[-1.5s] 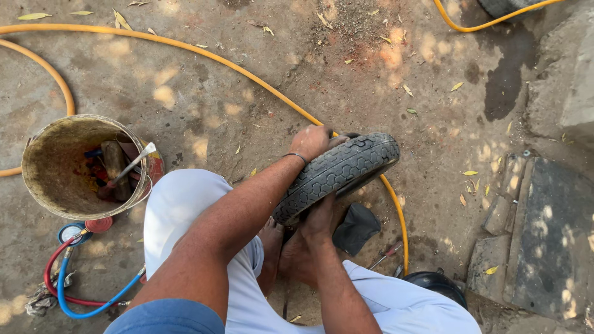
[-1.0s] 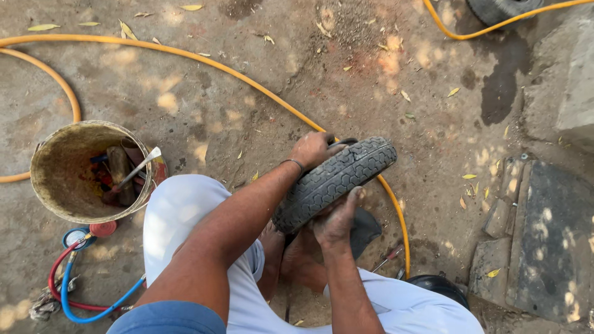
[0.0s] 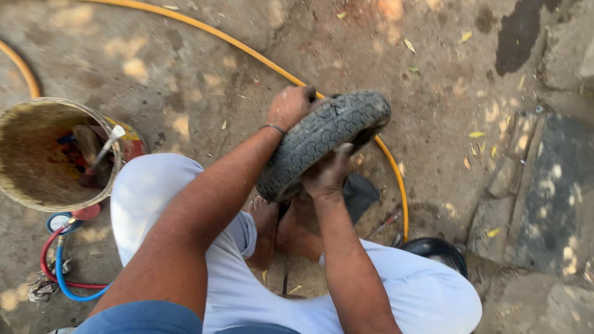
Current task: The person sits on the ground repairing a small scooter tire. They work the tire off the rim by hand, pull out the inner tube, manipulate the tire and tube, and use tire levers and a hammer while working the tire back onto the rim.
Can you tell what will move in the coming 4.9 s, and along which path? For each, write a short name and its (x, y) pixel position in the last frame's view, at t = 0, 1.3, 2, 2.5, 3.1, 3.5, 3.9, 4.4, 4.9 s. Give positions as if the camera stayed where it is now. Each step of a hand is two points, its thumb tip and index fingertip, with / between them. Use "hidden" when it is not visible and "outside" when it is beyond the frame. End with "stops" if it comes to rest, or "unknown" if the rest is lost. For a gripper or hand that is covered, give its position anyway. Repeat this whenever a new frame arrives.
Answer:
black scooter tire on metal rim: (323, 142) (340, 184) (354, 190) (348, 185) (358, 181) stops
left hand: (329, 98)/(313, 98) (346, 163)/(335, 153) (359, 171)/(371, 157) (355, 156)/(356, 150) (351, 156)/(347, 153) (352, 156)/(350, 154) (352, 153)/(347, 152) (352, 148)/(347, 149) (359, 141)/(358, 131)
right hand: (349, 148)/(319, 127) (393, 192)/(361, 166) (405, 209)/(369, 176) (363, 208)/(340, 175) (395, 202)/(365, 169) (393, 202)/(364, 170) (391, 199)/(360, 168) (389, 194)/(362, 165) (388, 195)/(361, 163)

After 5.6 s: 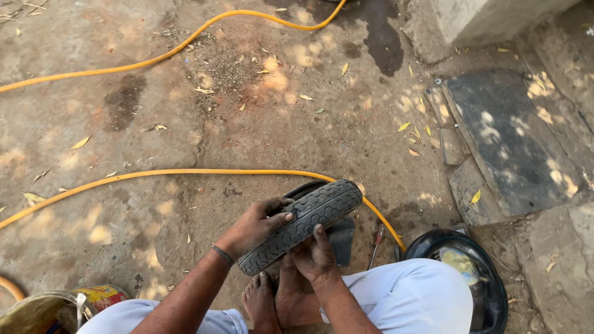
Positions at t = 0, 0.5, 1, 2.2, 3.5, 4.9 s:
black scooter tire on metal rim: (301, 224) (295, 231) (293, 227) (288, 227) (290, 227) (285, 221)
left hand: (291, 215)/(289, 207) (281, 225)/(286, 209) (283, 223)/(281, 207) (285, 225)/(280, 208) (282, 223)/(276, 203) (247, 213)/(244, 199)
right hand: (318, 230)/(300, 219) (308, 234)/(295, 222) (307, 225)/(292, 226) (312, 227)/(293, 219) (303, 232)/(288, 219) (284, 230)/(271, 221)

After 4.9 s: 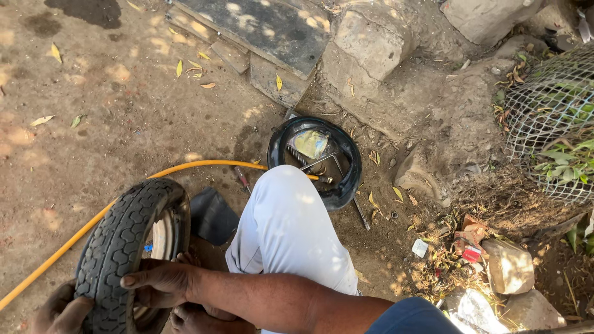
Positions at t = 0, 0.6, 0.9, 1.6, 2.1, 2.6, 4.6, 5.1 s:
black scooter tire on metal rim: (132, 258) (134, 260) (121, 263) (114, 265) (131, 293) (140, 291) (157, 252) (134, 254)
left hand: (88, 291)/(76, 281) (109, 290)/(97, 271) (149, 283)/(74, 272) (143, 285)/(77, 268) (170, 296)/(116, 283) (171, 283)/(139, 274) (135, 284)/(91, 261) unknown
right hand: (117, 278)/(100, 282) (153, 259)/(133, 260) (151, 253)/(130, 247) (145, 248)/(164, 233) (183, 290)/(124, 263) (178, 288)/(151, 255) (141, 308)/(95, 269) (125, 307)/(76, 261)

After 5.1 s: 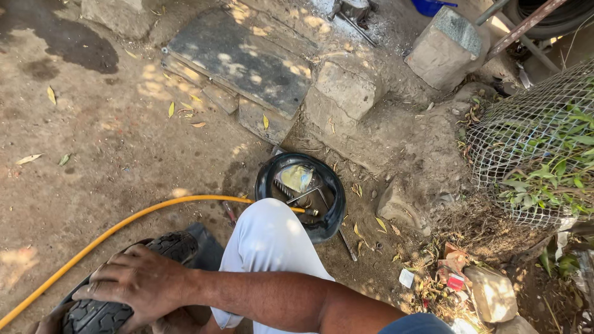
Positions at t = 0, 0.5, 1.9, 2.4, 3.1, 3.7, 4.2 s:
black scooter tire on metal rim: (125, 288) (122, 290) (114, 299) (112, 302) (116, 327) outside outside
right hand: outside/(67, 296) outside/(86, 282) outside/(71, 292) outside/(74, 295) outside/(122, 284) (150, 234)/(158, 221) (123, 302)/(129, 276)

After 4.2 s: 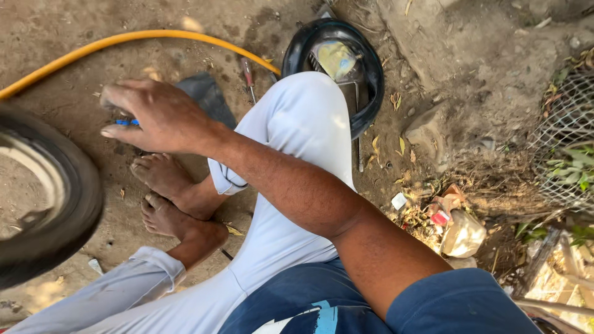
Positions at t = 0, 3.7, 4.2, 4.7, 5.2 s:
black scooter tire on metal rim: (28, 195) (91, 127) (81, 132) (79, 101) (66, 159)
left hand: (68, 163)/(26, 148) (86, 141)/(29, 75) (73, 120)/(47, 75) outside outside
right hand: (107, 135)/(115, 106) (319, 15)/(320, 13) outside/(33, 35) outside/(50, 6) outside/(18, 58)

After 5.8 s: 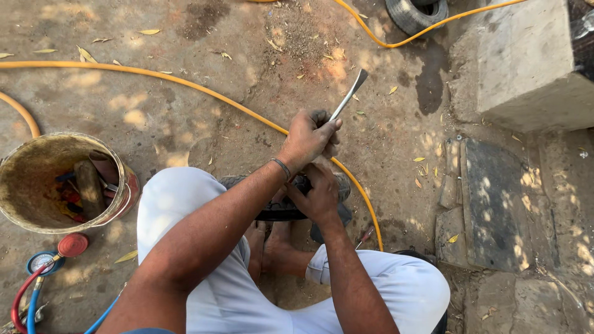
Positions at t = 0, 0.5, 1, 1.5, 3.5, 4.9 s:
black scooter tire on metal rim: (283, 195) (291, 177) (299, 171) (302, 176) (305, 190) (310, 166)
steel tire lever with red handle: (336, 113) (341, 92) (404, 145) (380, 225) (331, 221) (378, 133)
left hand: (340, 120)/(334, 130) (310, 174)/(310, 123) (309, 182)/(326, 150) (306, 186)/(330, 149) (334, 207)/(317, 196) (328, 129)/(312, 134)
right hand: (284, 183)/(296, 170) (312, 134)/(314, 142) (373, 158)/(367, 159) (368, 278)/(378, 260) (329, 274)/(326, 251) (392, 86)/(406, 99)

